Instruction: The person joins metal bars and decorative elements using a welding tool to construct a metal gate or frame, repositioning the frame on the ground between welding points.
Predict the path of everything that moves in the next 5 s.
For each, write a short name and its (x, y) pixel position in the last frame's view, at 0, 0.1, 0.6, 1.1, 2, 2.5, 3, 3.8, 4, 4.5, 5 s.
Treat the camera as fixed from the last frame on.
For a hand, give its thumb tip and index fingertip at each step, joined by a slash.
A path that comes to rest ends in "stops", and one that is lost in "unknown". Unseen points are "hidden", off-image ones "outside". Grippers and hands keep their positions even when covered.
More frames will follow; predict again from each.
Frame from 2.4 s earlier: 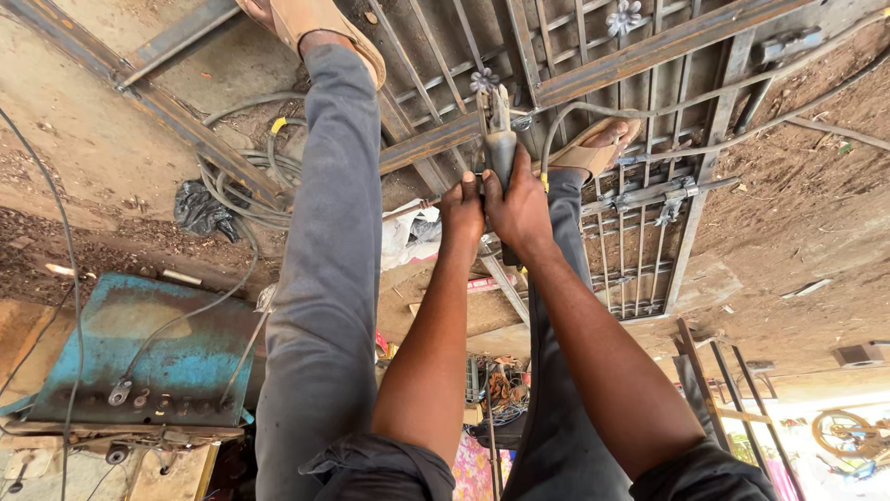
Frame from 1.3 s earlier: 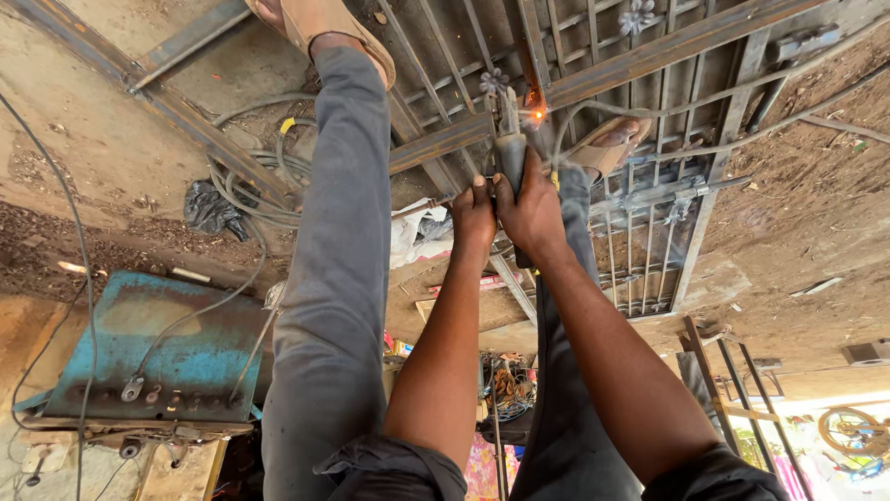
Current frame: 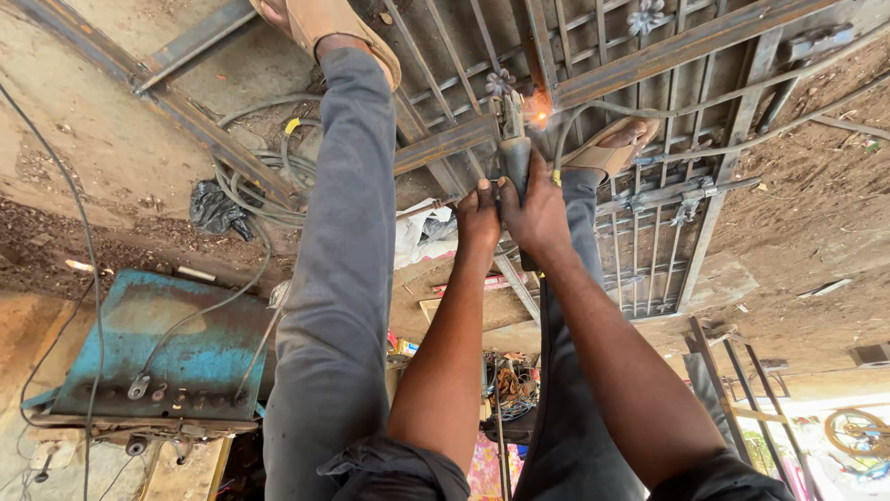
welding electrode holder: (516, 159) (513, 161) (515, 158) (513, 160) (510, 160) (508, 156) (506, 157) (500, 158) (500, 157) (483, 151) outside
grey welding cable with yellow tape: (667, 113) (668, 114) (669, 113) (668, 113) (666, 113) (662, 112) (664, 113) (661, 113) (661, 112) (704, 104) (657, 44)
left hand: (484, 181)/(502, 196) (485, 180)/(503, 192) (484, 180)/(502, 197) (484, 181)/(505, 194) (483, 180)/(501, 198) (481, 178)/(501, 195) (478, 178)/(496, 194) (474, 180)/(494, 195) (472, 181)/(489, 203) (454, 172)/(480, 183) (272, 84)/(303, 40)
right hand: (504, 182)/(534, 148) (502, 180)/(535, 148) (505, 181)/(536, 149) (503, 181)/(531, 151) (501, 180)/(523, 148) (499, 178)/(520, 148) (496, 178)/(518, 151) (490, 179)/(510, 154) (490, 184)/(515, 151) (467, 175)/(501, 135) (172, 60)/outside

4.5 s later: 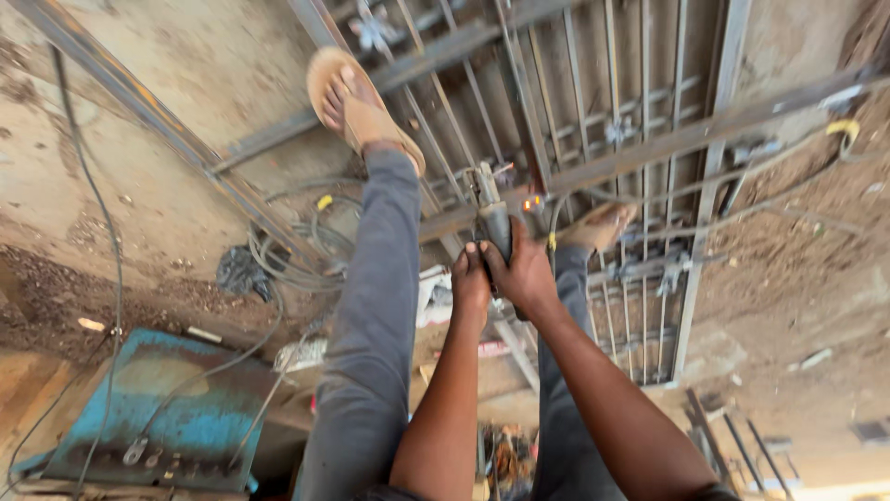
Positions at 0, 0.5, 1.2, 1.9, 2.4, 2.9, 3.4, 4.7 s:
welding electrode holder: (495, 225) (319, 124) (117, 117) (176, 9) outside outside outside outside
grey welding cable with yellow tape: (667, 195) (625, 171) (295, 204) (349, 33) hidden hidden hidden (369, 1)
left hand: (469, 241)/(491, 251) (351, 176)/(371, 145) (121, 99)/(169, 84) outside outside outside outside outside
right hand: (484, 244)/(510, 214) (314, 167)/(282, 76) (127, 114)/(62, 107) (198, 24)/outside outside outside outside outside

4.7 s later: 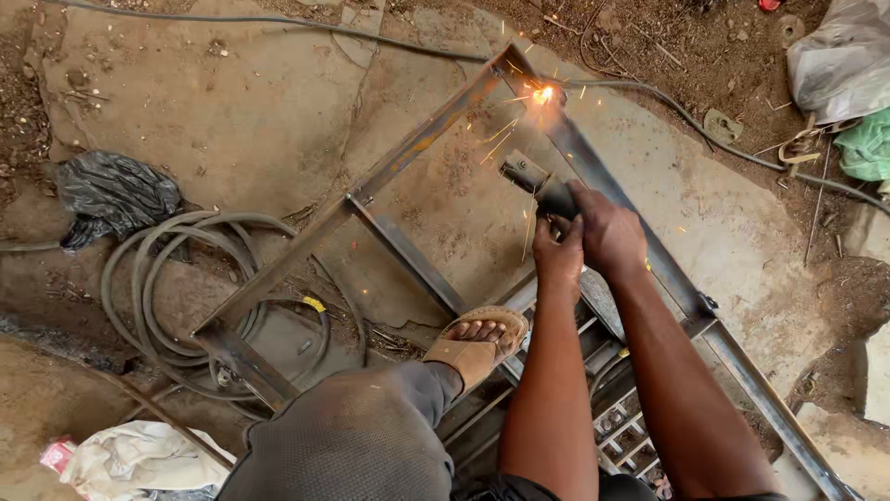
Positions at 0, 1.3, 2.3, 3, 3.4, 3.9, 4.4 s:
grey welding cable with yellow tape: (604, 373) (597, 382) (596, 388) (595, 389) (595, 389) (594, 393) (598, 396)
right hand: (579, 222)/(574, 184) (575, 215)/(571, 183) (582, 219)/(573, 185) (575, 219)/(574, 185) (580, 220)/(573, 185) (570, 220)/(575, 187) (562, 228)/(577, 193)

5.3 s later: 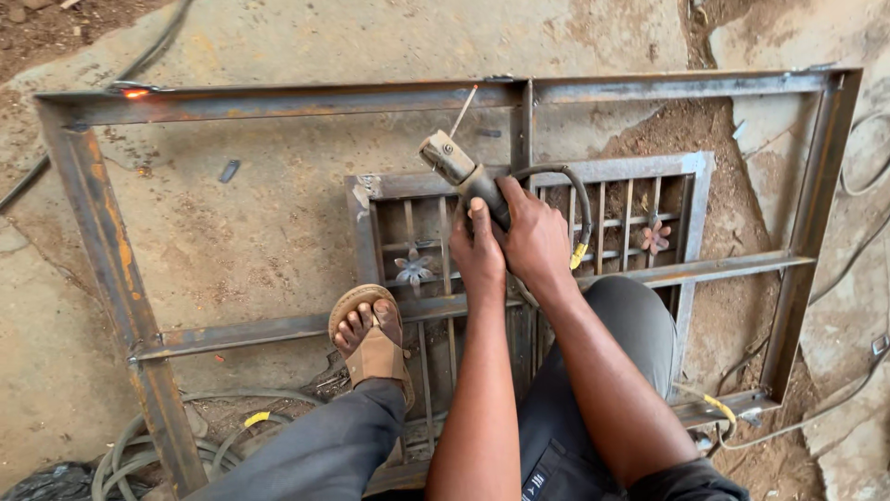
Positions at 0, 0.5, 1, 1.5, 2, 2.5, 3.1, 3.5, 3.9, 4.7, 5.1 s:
welding electrode holder: (476, 184) (495, 173) (500, 171) (541, 157) (613, 159) (686, 212) (723, 391) (775, 434) (803, 441) outside (715, 419)
grey welding cable with yellow tape: (584, 209) (590, 216) (594, 214) (550, 321) (510, 280) (665, 395) (636, 361) (695, 383) (653, 380) outside (781, 496)
left hand: (478, 200)/(484, 191) (506, 196)/(501, 190) (512, 194)/(502, 187) (514, 193)/(521, 189) (594, 181)/(579, 172) (656, 270)/(648, 251) (685, 378)/(663, 388) (674, 401)/(674, 372) (662, 426)/(654, 383) (738, 388)/(735, 384) (676, 418)/(670, 401)
right hand: (482, 208)/(499, 184) (513, 198)/(524, 172) (507, 200)/(528, 174) (530, 177)/(538, 169) (613, 161)/(575, 156) (679, 256)/(706, 224) (732, 408)/(740, 401) (758, 443)/(766, 435) (785, 488)/(803, 460) outside (710, 432)/(713, 432)

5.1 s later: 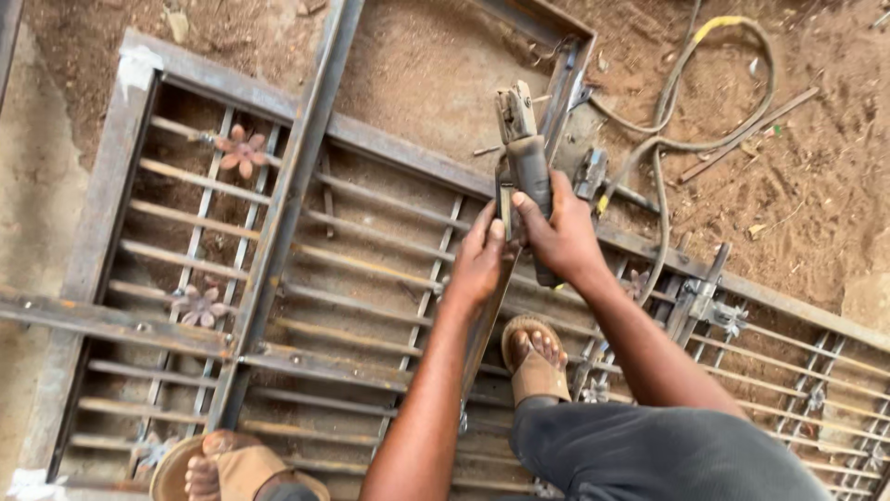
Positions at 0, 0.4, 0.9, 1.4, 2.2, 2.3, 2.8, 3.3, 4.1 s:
welding electrode holder: (527, 170) (542, 157) (545, 149) (546, 146) (544, 146) (543, 146) (541, 151) stops
left hand: (500, 219)/(499, 198) (524, 213)/(512, 185) (530, 203)/(527, 176) (531, 201)/(518, 174) (531, 201)/(520, 178) (533, 204)/(518, 181) (532, 205)/(518, 184) stops
right hand: (520, 201)/(538, 183) (535, 185)/(552, 167) (536, 177)/(556, 155) (539, 179)/(558, 160) (535, 178)/(554, 168) (534, 177)/(554, 161) (535, 184)/(552, 166) (531, 181)/(553, 163) (534, 189)/(550, 173)

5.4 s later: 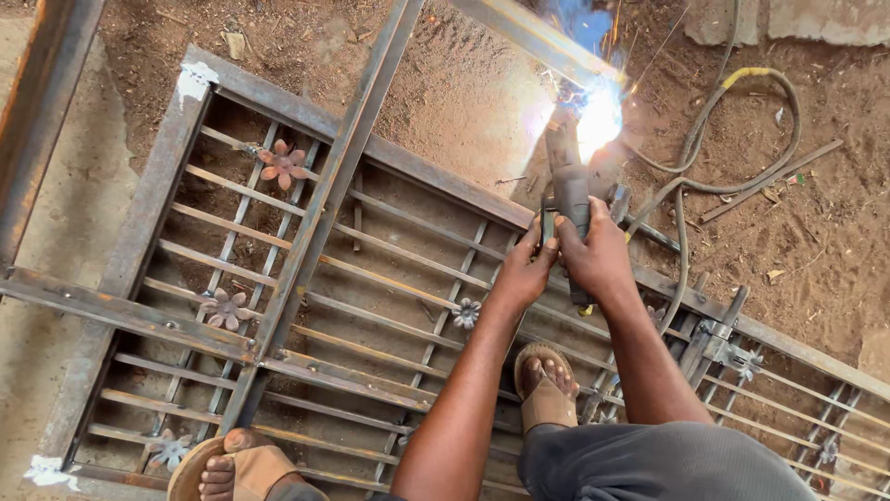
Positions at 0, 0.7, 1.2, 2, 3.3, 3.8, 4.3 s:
welding electrode holder: (569, 186) (573, 184) (577, 175) (574, 174) outside outside outside
grey welding cable with yellow tape: (680, 182) (680, 182) (681, 181) (681, 182) outside outside outside
left hand: (557, 236)/(546, 212) (558, 235)/(545, 212) (559, 232)/(551, 208) (563, 218)/(556, 194) outside unknown
right hand: (562, 222)/(579, 204) (562, 215)/(584, 197) (565, 205)/(582, 187) (564, 210)/(588, 175) outside unknown

